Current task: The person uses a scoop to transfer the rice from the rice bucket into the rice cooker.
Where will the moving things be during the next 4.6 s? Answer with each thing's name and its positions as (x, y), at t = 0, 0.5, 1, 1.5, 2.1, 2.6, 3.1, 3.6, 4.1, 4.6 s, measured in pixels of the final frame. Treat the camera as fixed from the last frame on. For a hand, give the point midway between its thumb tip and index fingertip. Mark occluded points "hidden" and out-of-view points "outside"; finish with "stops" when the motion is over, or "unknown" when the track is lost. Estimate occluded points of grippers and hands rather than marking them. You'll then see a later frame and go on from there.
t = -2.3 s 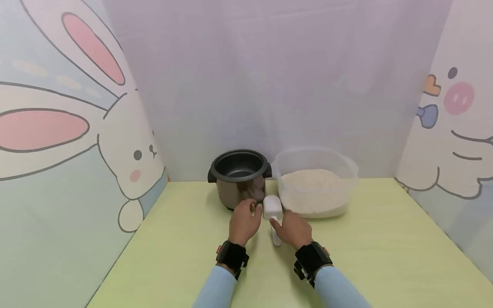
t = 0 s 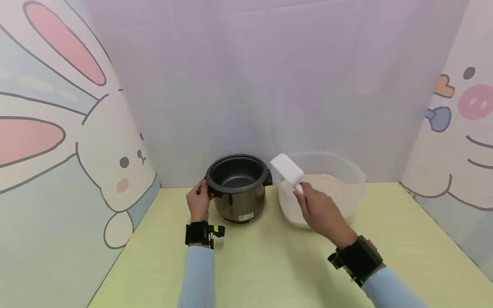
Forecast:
white plastic rice scoop: (288, 170) (306, 158) (313, 168) (320, 175) (309, 186) (305, 191) (300, 193) (297, 189) (299, 181) (301, 173)
right hand: (300, 194) (315, 177) (318, 183) (325, 191) (316, 196) (314, 196) (311, 194) (308, 192) (312, 187) (313, 181)

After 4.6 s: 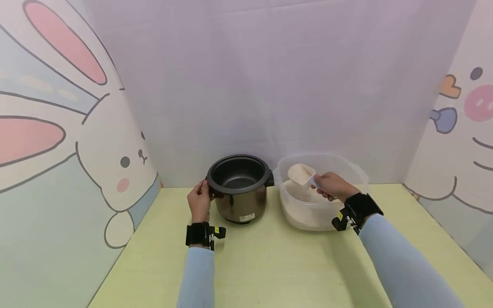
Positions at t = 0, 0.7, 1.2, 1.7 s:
white plastic rice scoop: (303, 175) (300, 149) (274, 146) (266, 146)
right hand: (315, 182) (305, 163) (286, 160) (278, 161)

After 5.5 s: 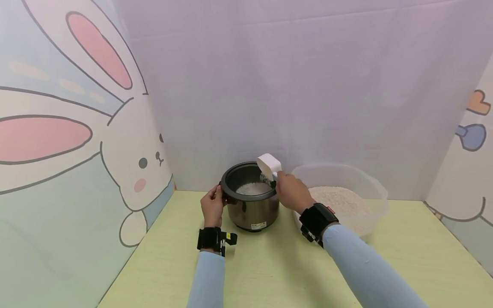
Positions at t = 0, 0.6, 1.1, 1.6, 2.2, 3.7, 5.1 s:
white plastic rice scoop: (270, 166) (268, 168) (283, 157) (323, 164) (340, 180) (330, 195) (319, 202)
right hand: (280, 181) (283, 184) (296, 174) (333, 181) (347, 200) (341, 208) (335, 210)

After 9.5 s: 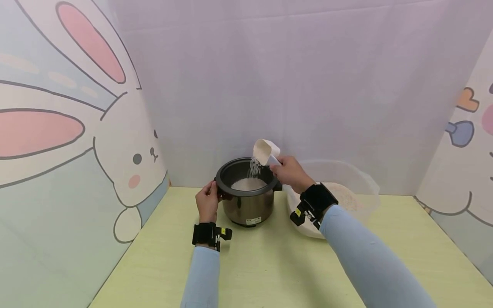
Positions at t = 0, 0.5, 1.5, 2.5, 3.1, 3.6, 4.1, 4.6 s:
white plastic rice scoop: (267, 153) (261, 151) (254, 153) (257, 161) (256, 164) (295, 157) (319, 181) (331, 183)
right hand: (274, 166) (268, 164) (263, 167) (269, 175) (271, 176) (307, 173) (330, 193) (343, 195)

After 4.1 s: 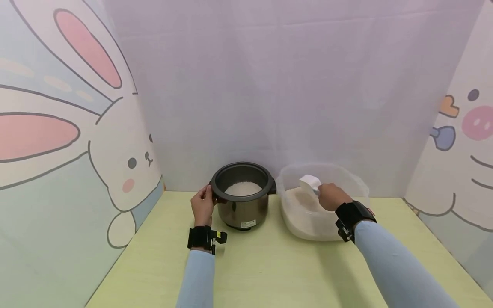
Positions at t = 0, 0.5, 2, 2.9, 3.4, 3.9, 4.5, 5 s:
white plastic rice scoop: (311, 184) (324, 186) (327, 199) (319, 201) (315, 201) (308, 201) (300, 199) (299, 196)
right hand: (322, 195) (334, 197) (341, 204) unknown

